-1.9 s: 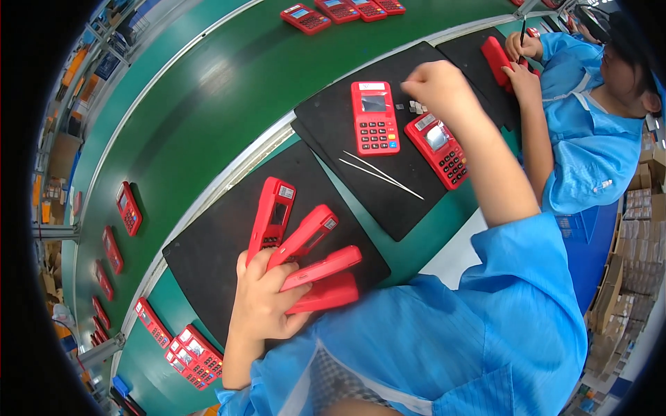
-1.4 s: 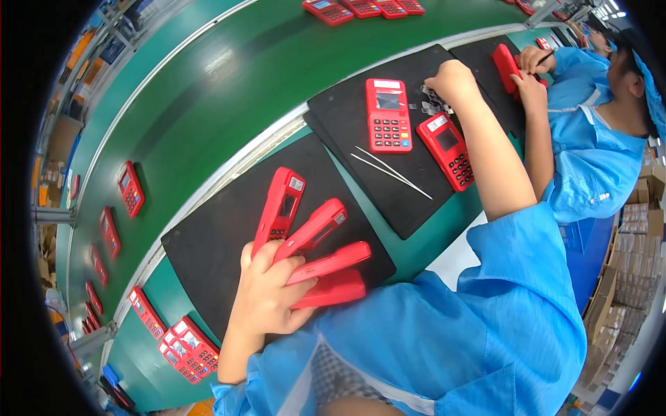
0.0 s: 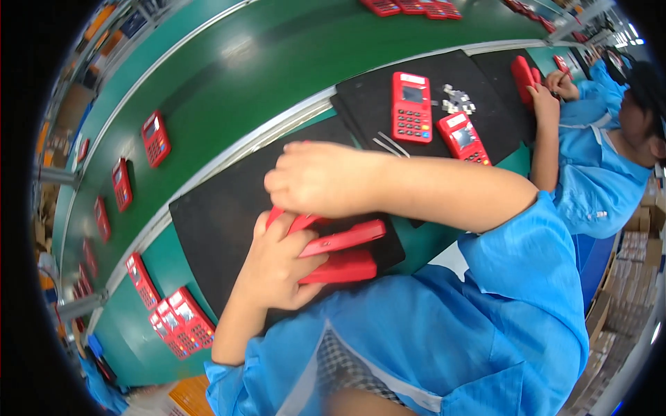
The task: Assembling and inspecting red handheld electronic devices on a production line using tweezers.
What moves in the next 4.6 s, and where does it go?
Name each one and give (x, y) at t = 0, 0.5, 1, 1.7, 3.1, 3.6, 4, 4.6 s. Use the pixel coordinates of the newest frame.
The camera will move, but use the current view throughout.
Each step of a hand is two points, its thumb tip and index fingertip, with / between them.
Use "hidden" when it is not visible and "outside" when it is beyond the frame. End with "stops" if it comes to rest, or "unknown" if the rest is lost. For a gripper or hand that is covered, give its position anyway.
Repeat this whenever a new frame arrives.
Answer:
red handheld terminal: (275, 216) (294, 182) (296, 182) (301, 171) (290, 178) (292, 177) (281, 165) (280, 167)
red handheld terminal: (304, 222) (326, 203) (327, 204) (333, 191) (319, 203) (326, 199) (321, 180) (321, 180)
red handheld terminal: (343, 238) (337, 237) (340, 238) (330, 232) (329, 235) (338, 232) (320, 216) (340, 206)
red handheld terminal: (339, 267) (335, 266) (337, 267) (349, 260) (330, 266) (336, 265) (326, 252) (321, 250)
left hand: (318, 280)/(322, 259) (316, 279)/(319, 257) (318, 279)/(319, 258) (327, 271)/(323, 257) (310, 280)/(314, 257) (319, 277)/(319, 257) (327, 257)/(321, 243) (328, 255)/(320, 246)
right hand: (298, 206)/(298, 199) (412, 82)/(415, 83) (443, 89)/(456, 88) (353, 237)/(346, 228) (479, 105)/(478, 99) (477, 105)/(479, 104) (338, 247)/(339, 241) (334, 268)/(325, 259)

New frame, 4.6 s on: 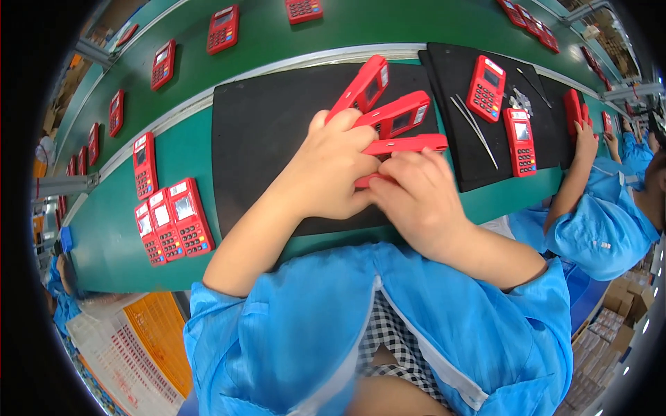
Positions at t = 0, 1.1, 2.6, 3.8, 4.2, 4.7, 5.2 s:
red handheld terminal: (361, 88) (353, 88) (355, 88) (357, 90) (356, 100) (352, 101) (344, 114)
red handheld terminal: (395, 114) (386, 110) (390, 109) (389, 111) (388, 126) (372, 135) (375, 135)
red handheld terminal: (404, 145) (388, 144) (397, 145) (376, 151) (391, 163) stops
red handheld terminal: (368, 181) (375, 179) (367, 180) (386, 184) (387, 195) stops
metal tweezers: (476, 129) (423, 148) hidden (423, 119) (424, 67) (399, 73) (361, 41)
left hand: (373, 188)/(369, 176) (358, 190)/(364, 173) (360, 190)/(364, 173) (362, 198)/(366, 179) (352, 207)/(359, 184) stops
right hand: (380, 199)/(379, 186) (391, 168)/(399, 149) (382, 178)/(379, 171) (388, 143)/(385, 127) (405, 88)/(404, 70) (379, 105)/(374, 87) (354, 77)/(346, 63)

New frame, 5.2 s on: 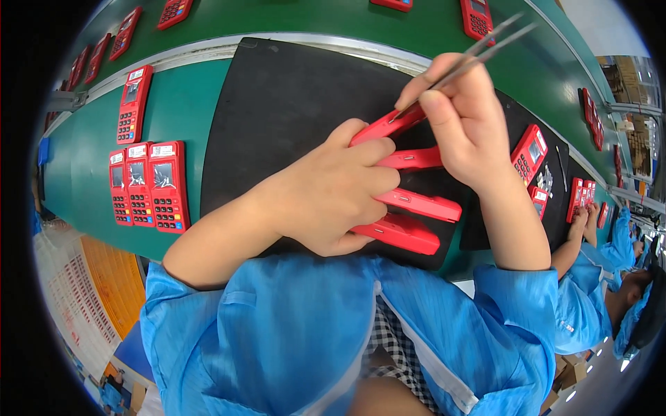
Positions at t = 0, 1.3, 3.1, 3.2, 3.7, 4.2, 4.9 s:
red handheld terminal: (387, 125) (368, 128) (367, 169) (335, 167) (224, 118) (271, 104) (273, 94)
red handheld terminal: (410, 159) (393, 154) hidden (362, 99) (324, 117) stops
red handheld terminal: (418, 205) (412, 198) (371, 135) stops
red handheld terminal: (399, 233) (397, 231) (422, 148) (418, 141) (417, 144) (424, 146) (427, 135)
metal tweezers: (463, 64) (398, 76) (504, 128) stops
left hand: (357, 235)/(373, 213) (358, 229)/(363, 213) (327, 163)/(352, 170) (291, 162)/(317, 165) (206, 122)/(226, 121) (255, 118)/(231, 120) (312, 168)/(302, 126)
right hand: (427, 95)/(426, 75) (388, 103)/(384, 96) (435, 154)/(448, 125) (429, 152)/(445, 130) (433, 163)/(457, 134) (414, 189)/(442, 152) (385, 199)/(413, 151)

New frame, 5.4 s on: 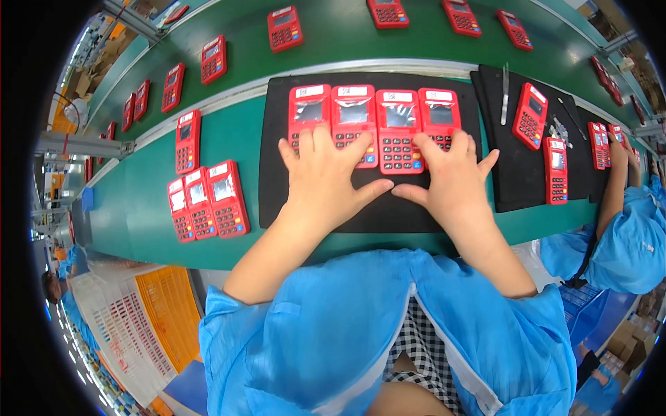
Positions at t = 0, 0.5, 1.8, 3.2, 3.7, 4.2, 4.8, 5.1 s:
red handheld terminal: (387, 11) (387, 11) (387, 11) (387, 11) (387, 11) (458, 14) outside outside
red handheld terminal: (461, 17) (461, 17) (461, 17) (461, 17) (461, 17) (461, 17) (498, 20) (488, 29)
red handheld terminal: (514, 29) (514, 29) (514, 29) (514, 29) (514, 29) (514, 29) (514, 29) (557, 31)
left hand: (378, 186)/(363, 135) (374, 190)/(359, 137) (373, 192)/(360, 137) (378, 191)/(367, 136) (379, 191)/(366, 137) (461, 22)/(433, 33) outside/(488, 6) (495, 1)/(488, 10)

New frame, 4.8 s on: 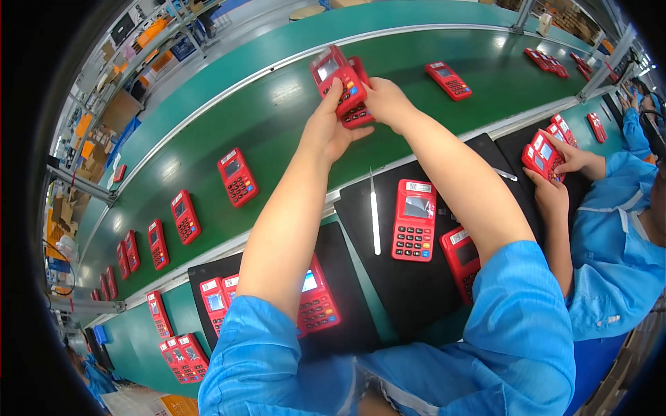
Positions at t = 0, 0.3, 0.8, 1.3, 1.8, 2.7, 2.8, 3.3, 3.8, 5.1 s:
black work mat: (338, 302) (338, 302) (338, 302) (289, 308) (298, 315) (425, 156) (351, 199) (295, 277) (296, 286) (296, 286)
red handheld terminal: (337, 79) (312, 103) (181, 188) (166, 372) (185, 370) (204, 165) (144, 271) (183, 380) (203, 346) (311, 339)
red handheld terminal: (359, 102) (323, 140) (209, 220) (193, 313) (213, 324) (150, 407) (154, 327) (257, 340) (298, 335) (335, 326)
red handheld terminal: (448, 80) (435, 70) (273, 138) (211, 336) (228, 340) (271, 209) (209, 288) (283, 351) (306, 360) (338, 352)
red handheld terminal: (237, 177) (237, 177) (237, 177) (237, 177) (237, 177) (237, 177) (237, 177) (237, 177) (326, 130) (313, 274)
left hand: (334, 80)/(348, 86) (323, 104)/(332, 110) (195, 176)/(228, 139) (192, 345)/(188, 325) (199, 364)/(190, 333) (228, 131)/(251, 121) (167, 229)/(187, 205) (271, 366)/(257, 355) (286, 376)/(269, 363) (311, 357)/(306, 348)
right hand: (349, 83)/(350, 96) (430, 70)/(449, 63) (271, 161)/(290, 102) (366, 320)/(379, 286) (369, 313)/(382, 276) (547, 124)/(548, 122) (502, 151)/(504, 131) (359, 286)/(368, 252) (294, 127)/(304, 93) (453, 199)/(457, 195)

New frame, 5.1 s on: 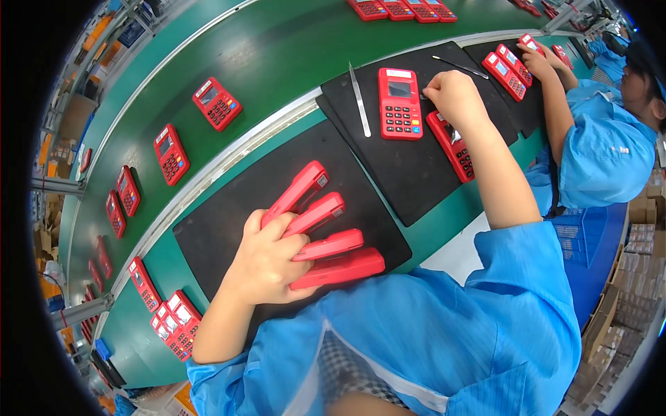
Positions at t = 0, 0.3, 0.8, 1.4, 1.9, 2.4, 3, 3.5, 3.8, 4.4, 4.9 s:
red handheld terminal: (313, 214) (313, 217) (311, 216) (312, 218) (285, 228) (301, 222) (295, 222) (295, 224) (292, 229) (273, 243) (303, 224)
red handheld terminal: (328, 245) (329, 248) (327, 247) (338, 242) (311, 252) (317, 253) (310, 252) (320, 246) (316, 257) (287, 266) (309, 256)
red handheld terminal: (338, 268) (339, 271) (338, 271) (345, 272) (334, 271) (327, 276) (321, 278) (336, 272) (322, 281) (301, 289) (319, 277)
red handheld terminal: (296, 192) (293, 195) (291, 195) (264, 223) (274, 214) (284, 200) (272, 205) (256, 217) (250, 219) (279, 201) (287, 192)
left hand: (310, 280)/(303, 267) (310, 284)/(304, 269) (309, 285)/(304, 269) (319, 280)/(303, 274) (300, 288)/(303, 266) (297, 291)/(297, 272) (297, 288)/(289, 273) (311, 284)/(295, 274) (301, 295)/(289, 279) (293, 294)/(287, 276) (297, 288)/(289, 273)
right hand: (427, 97)/(430, 94) (429, 99)/(427, 94) (423, 100)/(417, 93) (297, 195)/(291, 189) (298, 228)/(285, 209) (326, 171)/(315, 159) (463, 95)/(469, 97) (304, 222)/(299, 217) (298, 223)/(295, 218) (303, 270)/(294, 251) (433, 84)/(435, 82)

